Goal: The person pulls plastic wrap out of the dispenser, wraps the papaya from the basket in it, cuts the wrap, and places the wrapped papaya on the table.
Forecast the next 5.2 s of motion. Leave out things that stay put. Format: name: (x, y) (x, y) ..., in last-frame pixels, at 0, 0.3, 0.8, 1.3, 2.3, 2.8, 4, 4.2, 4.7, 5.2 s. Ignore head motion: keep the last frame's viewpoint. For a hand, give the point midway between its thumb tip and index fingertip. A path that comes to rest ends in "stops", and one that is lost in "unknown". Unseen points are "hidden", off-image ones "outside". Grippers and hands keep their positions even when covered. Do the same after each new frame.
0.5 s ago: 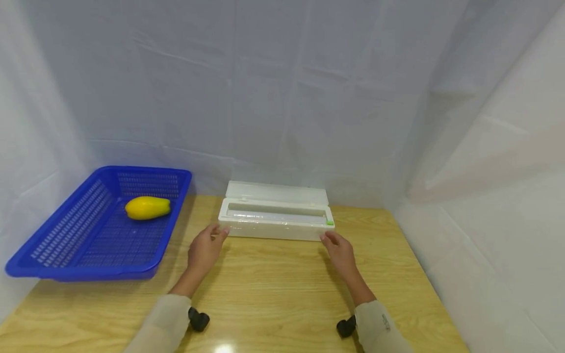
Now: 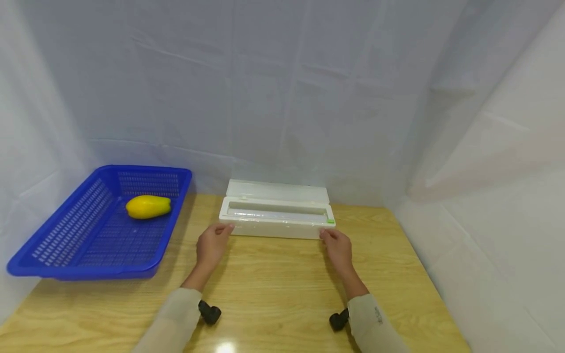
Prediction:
clear plastic wrap sheet: (276, 223) (276, 223) (277, 223) (276, 224) (276, 219) (277, 212) (279, 204) (279, 203) (280, 200) (280, 197)
left hand: (224, 223) (226, 222) (228, 222) (228, 223) (228, 218) (228, 207) (229, 192) (229, 190) (228, 187) (228, 181)
right hand: (313, 229) (314, 227) (315, 224) (314, 226) (313, 221) (314, 212) (317, 201) (317, 200) (320, 196) (322, 190)

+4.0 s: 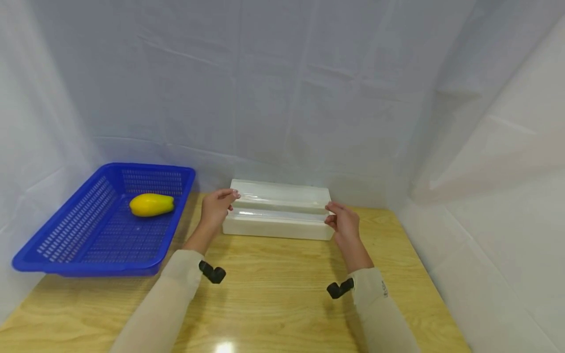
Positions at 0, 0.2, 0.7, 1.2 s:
right hand: (319, 203) (320, 201) (322, 197) (325, 192)

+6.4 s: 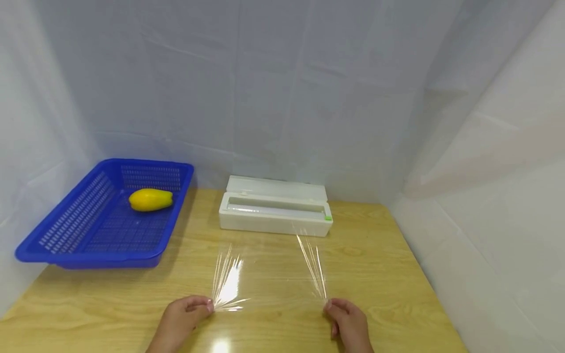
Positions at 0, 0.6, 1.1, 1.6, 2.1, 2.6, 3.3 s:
left hand: (208, 300) (210, 295) (210, 292) (208, 291) (208, 291) (208, 293) (176, 229)

